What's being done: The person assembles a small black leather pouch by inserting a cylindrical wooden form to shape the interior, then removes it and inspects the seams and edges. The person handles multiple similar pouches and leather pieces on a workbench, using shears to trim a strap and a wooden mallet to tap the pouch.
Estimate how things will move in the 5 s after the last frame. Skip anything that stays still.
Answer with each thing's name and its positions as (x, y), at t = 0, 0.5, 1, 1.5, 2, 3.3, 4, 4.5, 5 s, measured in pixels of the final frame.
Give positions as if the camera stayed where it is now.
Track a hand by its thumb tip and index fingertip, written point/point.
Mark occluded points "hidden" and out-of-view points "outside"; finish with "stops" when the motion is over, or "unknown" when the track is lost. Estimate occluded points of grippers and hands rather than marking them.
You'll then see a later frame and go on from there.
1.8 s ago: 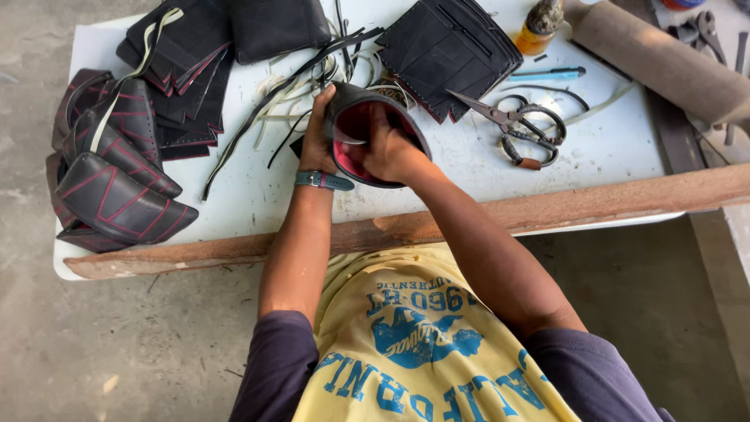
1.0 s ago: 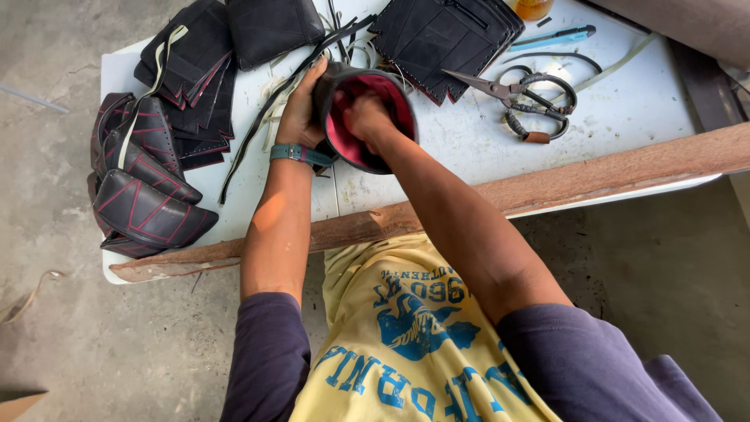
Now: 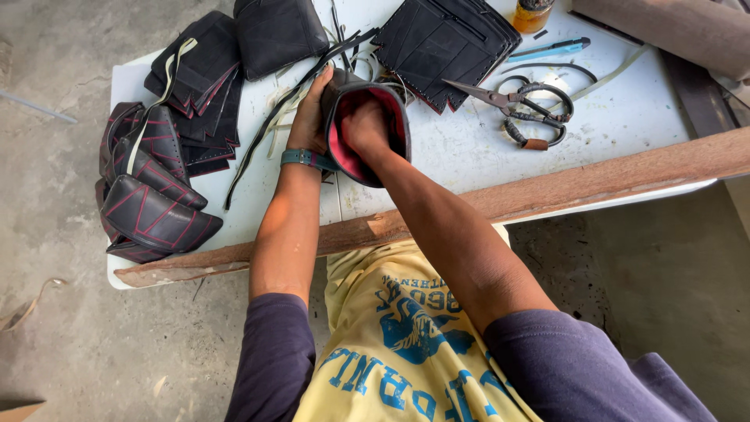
black leather pouch with red lining: (364, 125) (365, 125) (367, 126) (369, 126) (373, 121) stops
right hand: (347, 111)/(354, 110) (347, 105)/(357, 113) (347, 98)/(353, 98) (350, 97)/(354, 98) (352, 98)/(361, 93) (374, 144)/(357, 118) (366, 130)/(350, 98) (375, 140)/(365, 105) (370, 138)/(359, 111)

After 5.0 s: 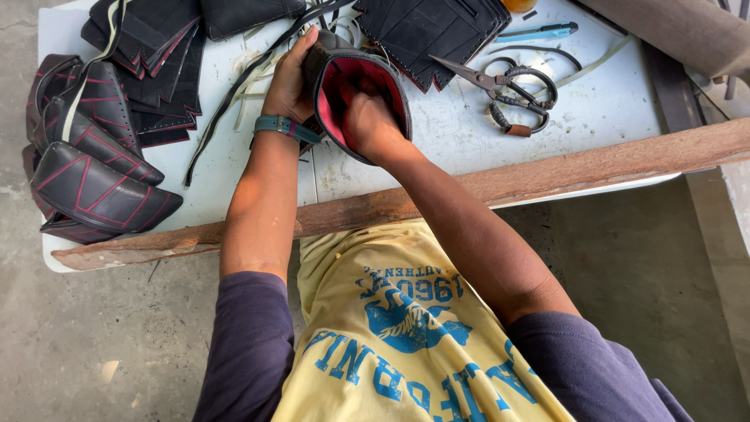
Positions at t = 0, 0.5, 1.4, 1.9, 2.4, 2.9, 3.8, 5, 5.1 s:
black leather pouch with red lining: (357, 96) (359, 99) (360, 98) (370, 94) (371, 104) (375, 104) (370, 102) (345, 33) (369, 63)
short black leather strip: hidden hidden hidden hidden hidden hidden hidden (331, 35) (350, 58)
left hand: (312, 27)/(329, 39) (314, 28)/(332, 36) (314, 25)/(333, 32) (326, 29)/(338, 38) (325, 33)/(335, 46) (325, 32)/(338, 42) (323, 36)/(339, 46) (232, 25)/(263, 4) (259, 49)/(290, 22)
right hand: (348, 114)/(338, 83) (350, 123)/(339, 82) (350, 125)/(352, 99) (366, 123)/(358, 99) (377, 139)/(381, 126) (371, 131)/(365, 119) (358, 104)/(346, 65) (447, 76)/(489, 6) (437, 75)/outside

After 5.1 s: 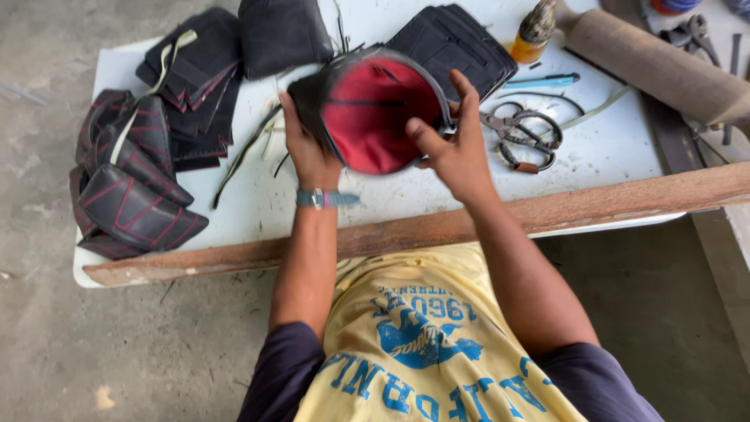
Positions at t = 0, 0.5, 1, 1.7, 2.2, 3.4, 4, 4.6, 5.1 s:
black leather pouch with red lining: (370, 110) (370, 184) (362, 170) (369, 170) (368, 169) (381, 162) (373, 167) (374, 166) (380, 162)
left hand: (283, 100)/(309, 80) (334, 88)/(370, 110) (313, 94)/(347, 109) (327, 105)/(349, 115) (331, 101)/(355, 114) (339, 99)/(366, 115) (336, 100)/(371, 112) stops
right hand: (424, 118)/(459, 61) (376, 145)/(364, 103) (366, 214)/(360, 194) (362, 210)/(350, 177) (361, 211)/(351, 168) (367, 175)/(355, 150) (358, 185)/(352, 163) (354, 183)/(351, 154) (357, 177)/(355, 168)

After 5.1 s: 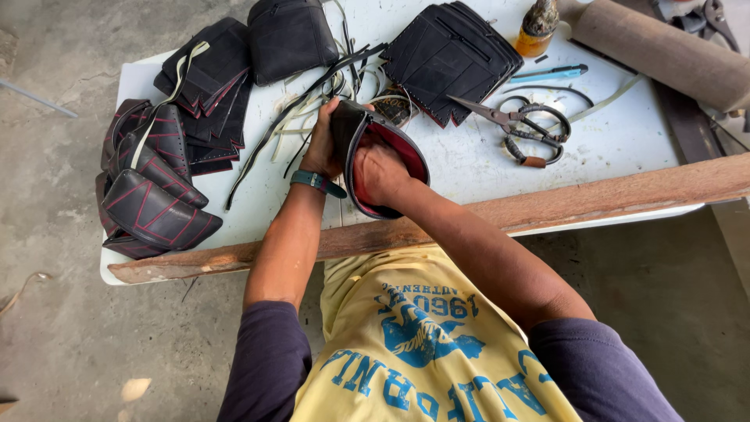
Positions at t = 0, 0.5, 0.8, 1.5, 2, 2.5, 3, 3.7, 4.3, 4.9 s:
black leather pouch with red lining: (380, 158) (386, 162) (373, 147) (399, 162) (396, 174) (404, 170) (404, 170) (404, 170) (404, 170) (397, 162)
long black strip with pale backing: (606, 100) (606, 100) (606, 100) (606, 100) (606, 100) (597, 112) (627, 71) (583, 48) (571, 152) (511, 140)
left hand: (334, 96)/(372, 111) (342, 104)/(374, 115) (313, 116)/(345, 113) (356, 176)/(357, 168) (348, 145)/(344, 136) (449, 119)/(449, 105) (605, 92)/(589, 99) (464, 52)/(460, 64) (452, 110)/(425, 119) (388, 176)/(386, 160)
right hand: (359, 175)/(357, 167) (362, 179)/(359, 161) (407, 135)/(394, 113) (415, 139)/(407, 102) (399, 137)/(401, 107) (597, 107)/(595, 111) (643, 46)/(653, 39) (692, 81)/(680, 96) (749, 37)/(731, 43) (538, 149)/(533, 137)

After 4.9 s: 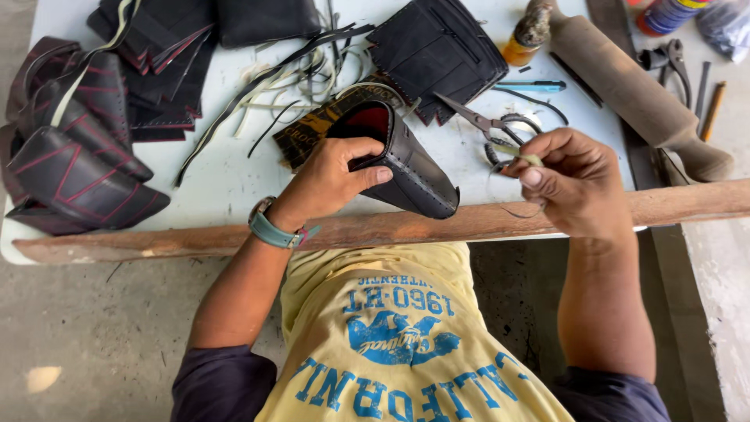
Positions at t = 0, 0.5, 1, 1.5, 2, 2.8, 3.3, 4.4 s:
black leather pouch with red lining: (393, 158) (383, 184) (391, 152) (395, 159) (386, 157) (404, 180) (401, 182) (394, 202)
long black strip with pale backing: (518, 155) (462, 216) (459, 186) (466, 177) (486, 185) (468, 194) (469, 193) (480, 190)
left hand: (388, 172)/(384, 156) (334, 152)/(353, 150) (359, 184)/(368, 165) (383, 174)/(384, 161) (362, 168)/(363, 177) (394, 182)/(385, 207) (401, 188)/(394, 214) (369, 218)/(370, 213)
right hand: (533, 165)/(530, 154) (441, 180)/(434, 174) (456, 126)/(451, 116) (474, 133)/(477, 110) (529, 124)/(524, 124) (419, 195)/(427, 192) (422, 199)/(431, 196) (457, 198)/(464, 195)

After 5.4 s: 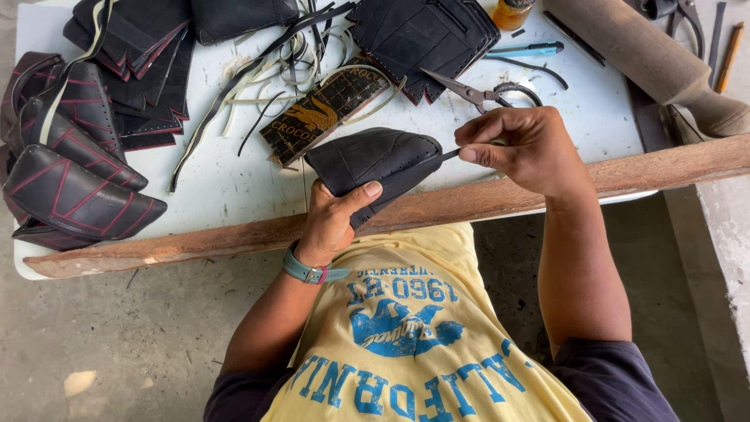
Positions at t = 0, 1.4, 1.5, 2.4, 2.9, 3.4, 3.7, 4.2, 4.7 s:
black leather pouch with red lining: (377, 169) (374, 147) (374, 147) (386, 117) (380, 131) (375, 127) (381, 136) (390, 134) (392, 138)
long black strip with pale backing: (469, 149) (477, 143) (475, 145) (423, 160) (360, 191) (385, 162) (393, 145) (414, 157) (423, 138)
left hand: (375, 188)/(377, 159) (362, 188)/(361, 142) (365, 184)/(365, 142) (387, 177)/(385, 133) (342, 153)/(326, 128) (350, 164)/(331, 135) (364, 175)/(342, 143) (374, 177)/(349, 139) (370, 182)/(349, 145)
right hand: (465, 150)/(474, 149) (460, 150)/(470, 141) (460, 151)/(471, 145) (395, 171)/(389, 160) (410, 202)/(409, 158) (405, 166)/(402, 154) (416, 141)/(422, 131) (452, 152)/(455, 145) (452, 128)/(468, 124)

